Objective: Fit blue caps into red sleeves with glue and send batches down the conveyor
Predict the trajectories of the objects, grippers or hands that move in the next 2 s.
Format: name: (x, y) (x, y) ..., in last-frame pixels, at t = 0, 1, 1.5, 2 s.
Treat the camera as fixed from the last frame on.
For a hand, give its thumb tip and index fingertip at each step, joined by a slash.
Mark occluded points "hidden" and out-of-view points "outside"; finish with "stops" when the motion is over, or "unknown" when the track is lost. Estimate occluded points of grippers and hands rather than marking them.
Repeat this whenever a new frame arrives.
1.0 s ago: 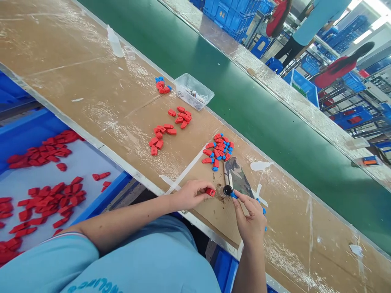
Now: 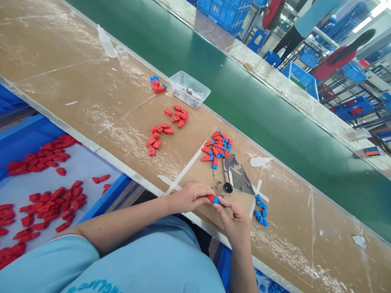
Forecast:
red plastic sleeve: (211, 198) (213, 212) (215, 220) hidden
blue plastic cap: (216, 200) (219, 216) (220, 225) hidden
left hand: (213, 201)/(216, 200) (214, 237)/(221, 245) (214, 222)/(215, 224) (211, 170)/(211, 166)
right hand: (216, 204)/(216, 200) (212, 233)/(203, 204) (233, 235)/(223, 206) (255, 214)/(254, 211)

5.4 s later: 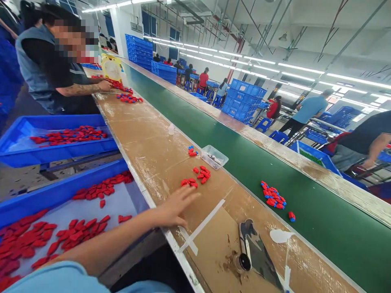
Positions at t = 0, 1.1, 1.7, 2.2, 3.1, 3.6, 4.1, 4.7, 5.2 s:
pile of red plastic sleeves: (197, 177) (196, 203) (197, 200) stops
red plastic sleeve: hidden hidden (217, 219) (230, 246) (226, 251) (226, 251) (228, 251) (229, 254) (229, 257)
blue plastic cap: hidden hidden outside outside (249, 260) (250, 262) (254, 267) (249, 270) (234, 264)
left hand: (192, 231)/(201, 198) (213, 199)/(211, 204) (217, 225)/(218, 220) (228, 252)/(236, 250) (227, 262)/(235, 255) (228, 264)/(235, 255) (226, 258)/(235, 256) (227, 261)/(233, 261) (228, 264)/(233, 265)

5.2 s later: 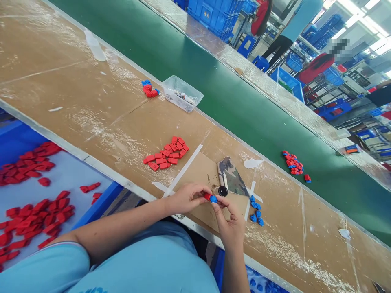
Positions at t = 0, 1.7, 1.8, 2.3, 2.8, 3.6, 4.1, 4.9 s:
red plastic sleeve: (208, 196) (217, 226) (217, 188) (215, 142) stops
blue plastic cap: (213, 199) (222, 232) (222, 191) (219, 145) stops
blue plastic cap: hidden hidden hidden hidden hidden (251, 213) (229, 195) (228, 194)
left hand: (208, 199)/(212, 198) (217, 225)/(215, 227) (216, 189)/(214, 191) (206, 147)/(208, 144) (183, 147)/(186, 153) (204, 191)/(211, 190) (206, 199)/(209, 192) (205, 201)/(210, 196)
right hand: (214, 204)/(214, 197) (244, 240)/(230, 213) (249, 224)/(247, 213) (250, 213)/(251, 210) (252, 216)/(252, 212) (248, 216)/(250, 210) (232, 199)/(230, 191) (231, 198)/(226, 190)

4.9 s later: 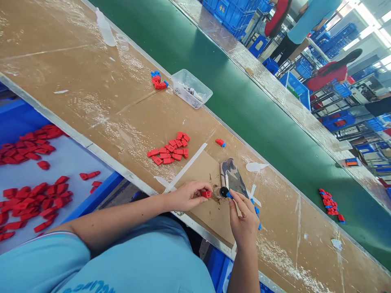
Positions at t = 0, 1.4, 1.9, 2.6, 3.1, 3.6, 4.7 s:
red plastic sleeve: (206, 194) (207, 203) (206, 208) (213, 240) (218, 147) stops
blue plastic cap: (230, 195) (212, 207) (210, 212) (218, 248) (220, 183) (222, 147) (222, 147)
blue plastic cap: hidden hidden hidden hidden (258, 227) (262, 231) (239, 210)
left hand: (206, 200)/(212, 195) (208, 207)/(209, 207) (206, 212)/(204, 214) (210, 244)/(209, 249) (212, 149)/(214, 150) (188, 139)/(189, 142) (205, 200)/(211, 199)
right hand: (232, 199)/(228, 191) (212, 211)/(211, 207) (210, 218)/(209, 212) (236, 250)/(215, 213) (255, 223)/(254, 221) (263, 230)/(261, 228) (236, 215)/(240, 207)

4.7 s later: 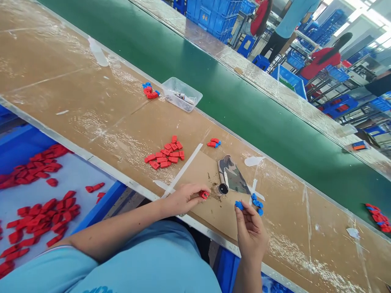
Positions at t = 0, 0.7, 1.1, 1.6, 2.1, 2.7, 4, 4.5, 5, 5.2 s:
red plastic sleeve: (204, 194) (204, 194) (203, 195) (203, 194) (203, 197) (204, 201) (213, 228) (210, 146) stops
blue plastic cap: (239, 205) (227, 191) (225, 191) (229, 193) (215, 203) (210, 204) (218, 233) (213, 148) stops
left hand: (204, 198)/(210, 197) (203, 199)/(210, 196) (203, 199)/(210, 196) (204, 199)/(210, 196) (203, 201)/(210, 198) (205, 204)/(208, 204) (213, 230)/(215, 235) (205, 148)/(209, 147) (177, 139)/(178, 138) (178, 142)/(184, 138)
right hand: (237, 210)/(240, 203) (229, 194)/(228, 188) (228, 194)/(225, 187) (231, 196)/(229, 189) (216, 208)/(216, 201) (211, 209)/(211, 204) (231, 241)/(214, 207) (256, 208)/(262, 211) (257, 213)/(261, 215) (260, 214)/(262, 214)

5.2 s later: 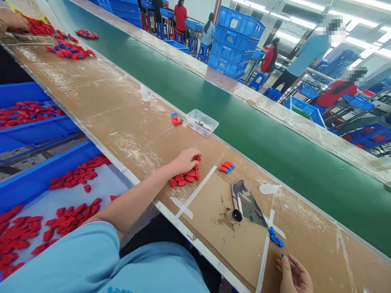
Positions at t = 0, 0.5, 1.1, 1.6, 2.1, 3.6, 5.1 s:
red plastic sleeve: (198, 158) (211, 196) (217, 212) (217, 210) (218, 214) (218, 225) (225, 265)
blue plastic cap: (283, 256) (263, 235) (242, 217) (243, 216) (242, 218) (224, 231) (231, 276)
left hand: (196, 162)/(201, 159) (208, 197)/(217, 197) (218, 217)/(225, 215) (216, 216)/(222, 212) (218, 219)/(224, 218) (219, 228)/(221, 229) (226, 270)/(225, 278)
right hand: (280, 254)/(284, 256) (262, 239)/(262, 231) (246, 222)/(241, 213) (246, 221)/(242, 213) (246, 223)/(242, 215) (225, 235)/(224, 231) (250, 272)/(226, 232)

